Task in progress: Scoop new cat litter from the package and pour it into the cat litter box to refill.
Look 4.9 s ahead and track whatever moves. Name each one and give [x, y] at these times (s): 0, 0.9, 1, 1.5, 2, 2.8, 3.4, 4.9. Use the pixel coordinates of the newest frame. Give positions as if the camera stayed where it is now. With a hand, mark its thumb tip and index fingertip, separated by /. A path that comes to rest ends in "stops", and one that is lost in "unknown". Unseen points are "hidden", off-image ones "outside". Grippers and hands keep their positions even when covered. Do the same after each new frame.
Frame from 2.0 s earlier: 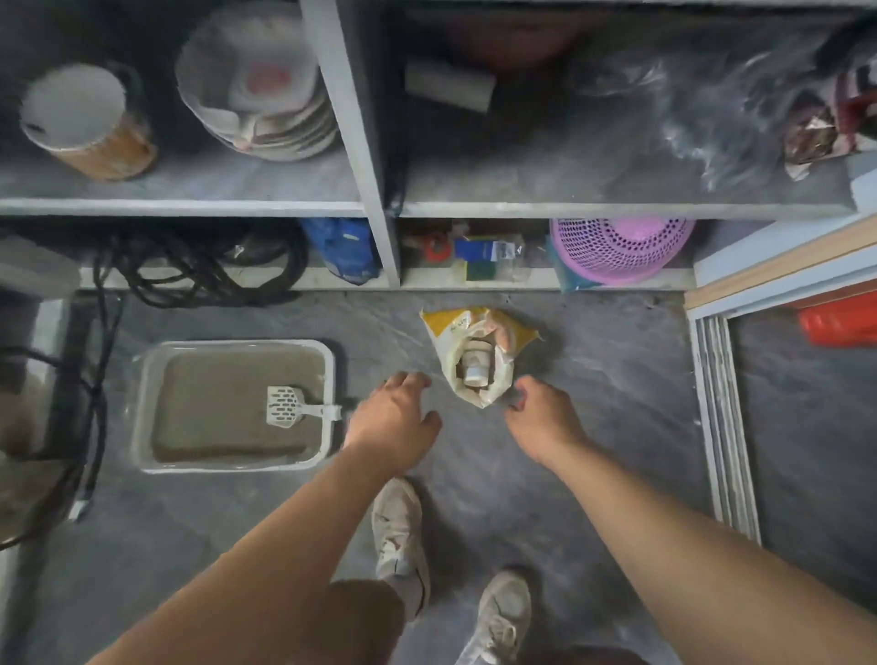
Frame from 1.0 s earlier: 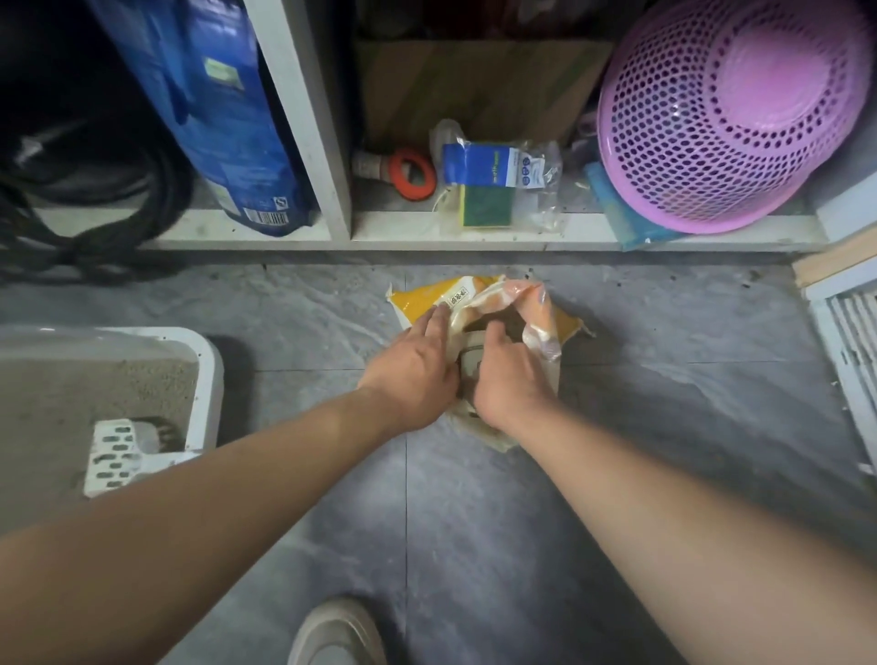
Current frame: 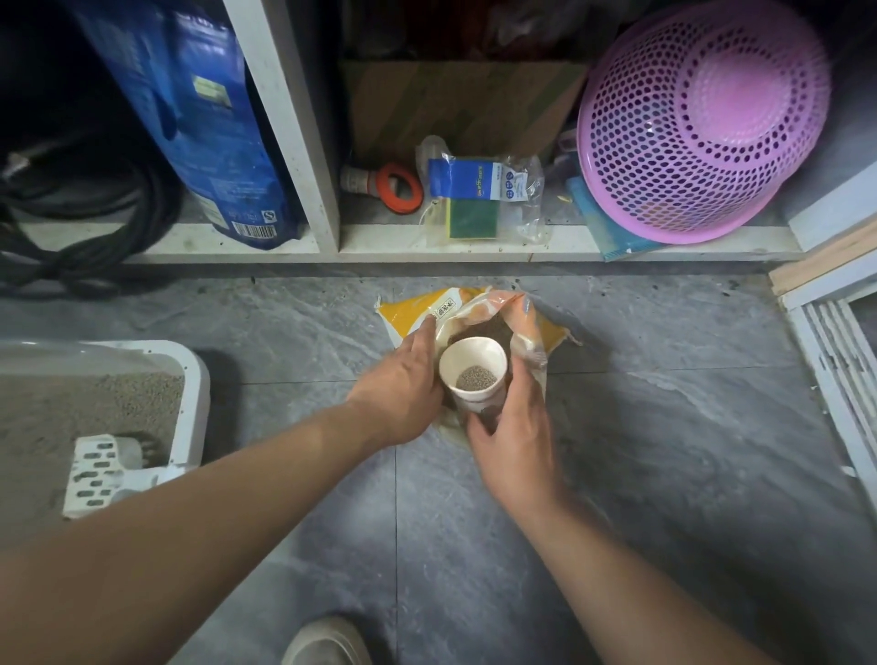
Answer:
white paper cup: [474, 374] [435, 354] [393, 349] [110, 428] [93, 460] [77, 407] [92, 469] [54, 571]
white slotted litter scoop: [115, 477] [115, 477] [115, 477] [115, 477] [115, 477] [94, 484] outside outside
left hand: [437, 374]/[428, 312] [395, 394]/[379, 323] [342, 423]/[330, 348] [150, 585]/[123, 520] [127, 626]/[138, 573] [154, 518]/[143, 499] outside outside
right hand: [466, 413]/[514, 350] [419, 400]/[469, 349] [383, 396]/[425, 339] [120, 480]/[121, 387] [113, 503]/[99, 417] [79, 450]/[72, 372] [110, 501]/[86, 426] [90, 589]/[65, 549]

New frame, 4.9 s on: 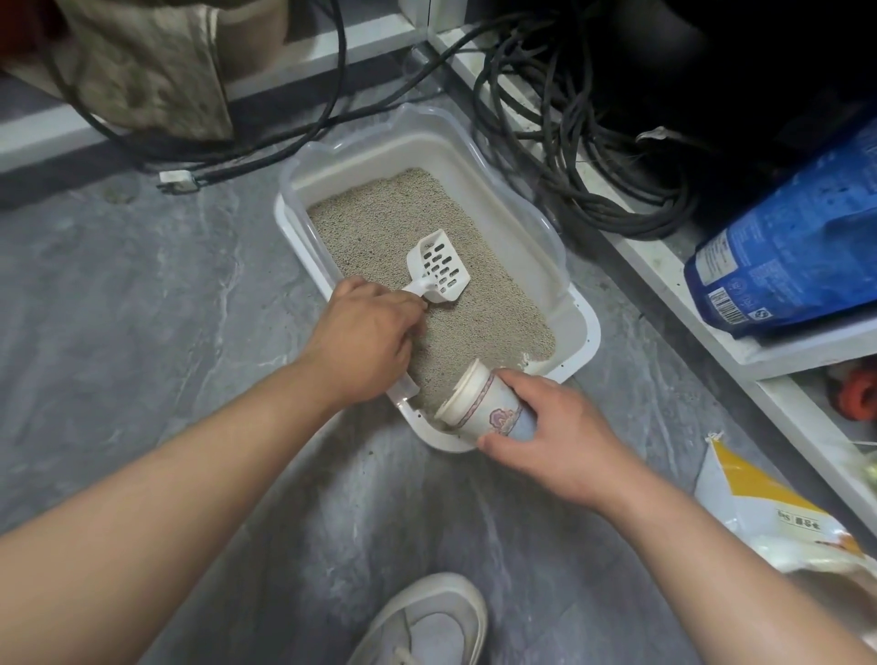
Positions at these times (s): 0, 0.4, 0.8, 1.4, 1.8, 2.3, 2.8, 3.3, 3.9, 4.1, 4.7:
white paper cup: [485, 406] [497, 399] [506, 390] [568, 378] [557, 378] [488, 404] [571, 365] [575, 368] [589, 359] [574, 362] [523, 386]
right hand: [483, 437]/[486, 394] [491, 430]/[498, 391] [498, 419]/[509, 376] [560, 400]/[571, 371] [548, 401]/[561, 369] [484, 433]/[487, 390] [558, 383]/[581, 371] [564, 390]/[580, 374] [576, 378]/[599, 362] [563, 380]/[585, 364] [522, 406]/[536, 358]

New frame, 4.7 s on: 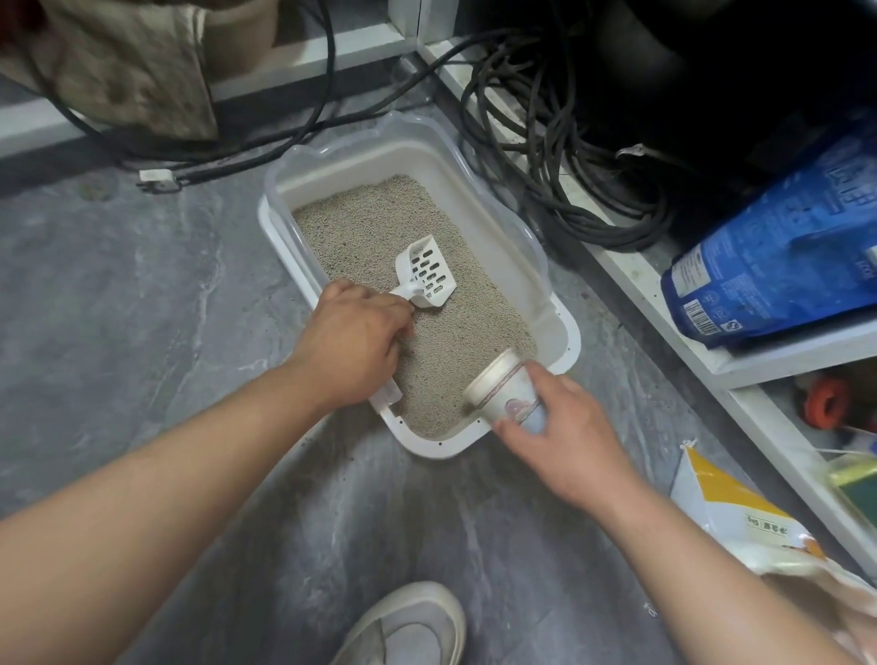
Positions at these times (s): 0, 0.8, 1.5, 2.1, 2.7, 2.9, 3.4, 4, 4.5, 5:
white paper cup: [504, 392] [556, 368] [544, 377] [588, 421] [678, 510] [739, 587] [791, 639] [746, 598] [744, 593] hidden
white slotted litter scoop: [417, 284] [418, 283] [413, 281] [443, 311] [443, 321] stops
left hand: [386, 336]/[400, 338] [385, 335]/[403, 338] [386, 337]/[404, 332] [478, 381]/[459, 359] [629, 449]/[648, 468] [686, 510]/[697, 527] [740, 593]/[744, 534] [724, 573]/[735, 565] [722, 575]/[735, 561] [666, 541]/[695, 511]
right hand: [503, 412]/[517, 365] [540, 386]/[563, 366] [531, 398]/[552, 370] [564, 451]/[613, 409] [635, 537]/[697, 507] [687, 606]/[758, 592] [761, 629]/[817, 647] [733, 589]/[786, 606] [730, 589]/[787, 599] [732, 586]/[740, 583]

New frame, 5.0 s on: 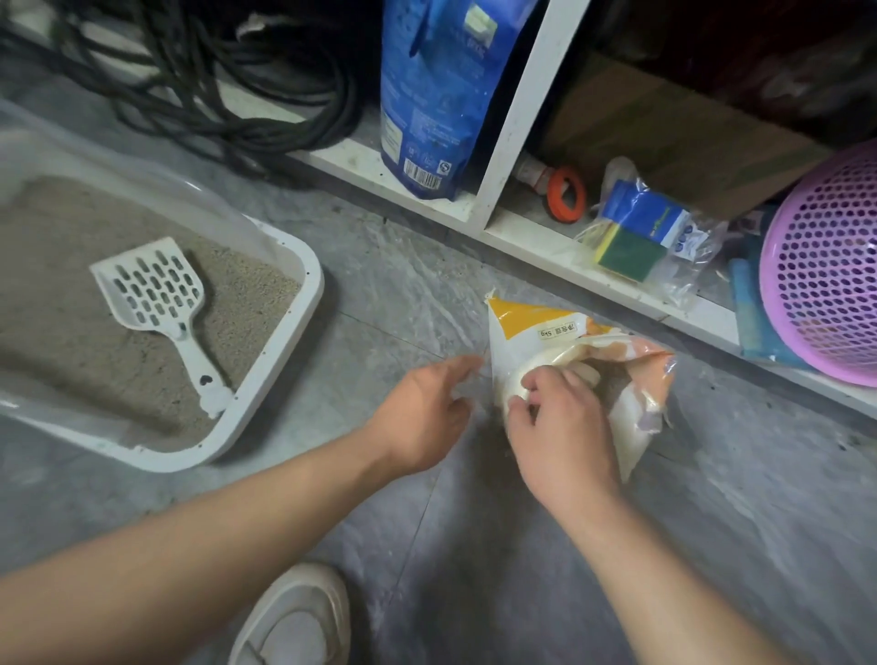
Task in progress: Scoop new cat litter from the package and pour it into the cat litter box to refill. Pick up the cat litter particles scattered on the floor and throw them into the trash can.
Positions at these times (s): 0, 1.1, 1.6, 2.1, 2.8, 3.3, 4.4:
right hand: [519, 400]/[525, 394] outside outside [46, 652]/[61, 625] [20, 620]/outside outside [12, 574]/[20, 562]

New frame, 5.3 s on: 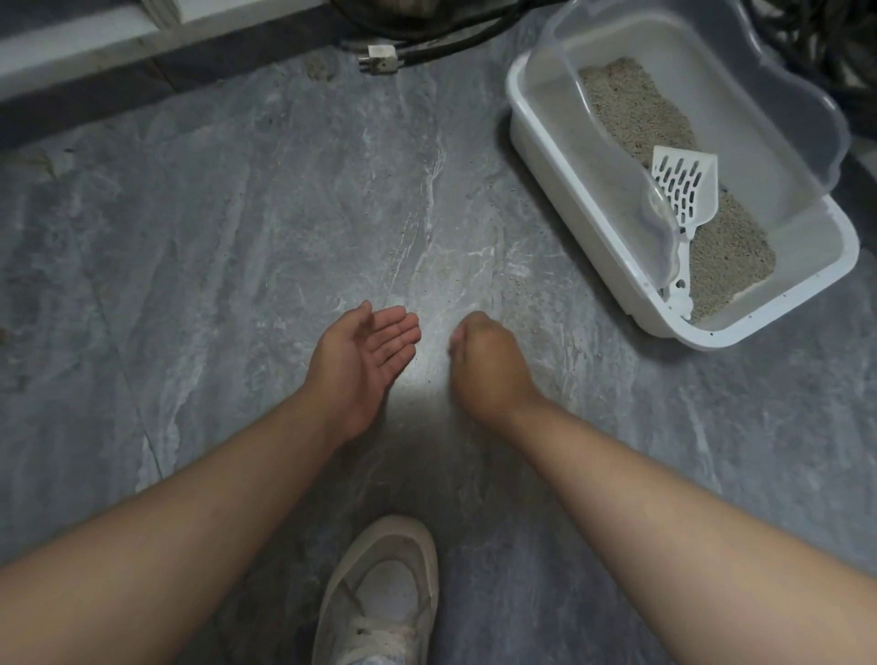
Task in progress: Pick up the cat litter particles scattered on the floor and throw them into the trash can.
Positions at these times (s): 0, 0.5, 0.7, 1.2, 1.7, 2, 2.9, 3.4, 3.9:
small bunch of litter granules: hidden hidden hidden hidden [373, 361] [369, 358] [338, 373] [346, 378] [358, 377]
left hand: [369, 308]/[407, 317] [371, 305]/[419, 308] [349, 310]/[395, 313] [345, 321]/[391, 324] [374, 315]/[421, 320] [368, 309]/[410, 310] [335, 323]/[378, 323] [345, 325]/[388, 327] [355, 323]/[398, 324]
right hand: [472, 342]/[463, 343] [442, 326]/[435, 323] [497, 351]/[517, 340] [510, 368]/[496, 368] [399, 352]/[403, 365] [417, 340]/[414, 347] [475, 364]/[448, 320] [483, 376]/[473, 378] [432, 347]/[427, 351]

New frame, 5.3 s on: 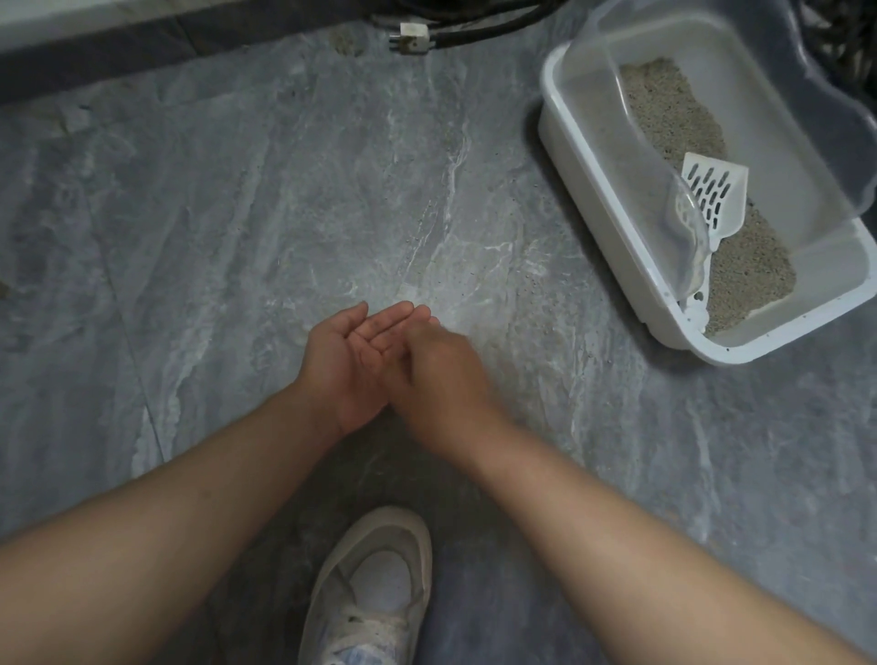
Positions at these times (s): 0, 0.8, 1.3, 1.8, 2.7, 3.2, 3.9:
small bunch of litter granules: [364, 363] [348, 369] [363, 371] [366, 370] [371, 375] [375, 378] [360, 380]
left hand: [371, 313]/[415, 316] [349, 313]/[391, 316] [367, 318]/[411, 322] [372, 316]/[414, 320] [376, 321]/[419, 325] [381, 321]/[421, 326] [368, 324]/[409, 327]
right hand: [378, 340]/[398, 350] [508, 360]/[504, 369] [486, 356]/[491, 359] [480, 359]/[480, 373] [504, 390]/[501, 380] [435, 367]/[449, 386] [491, 375]/[500, 376]

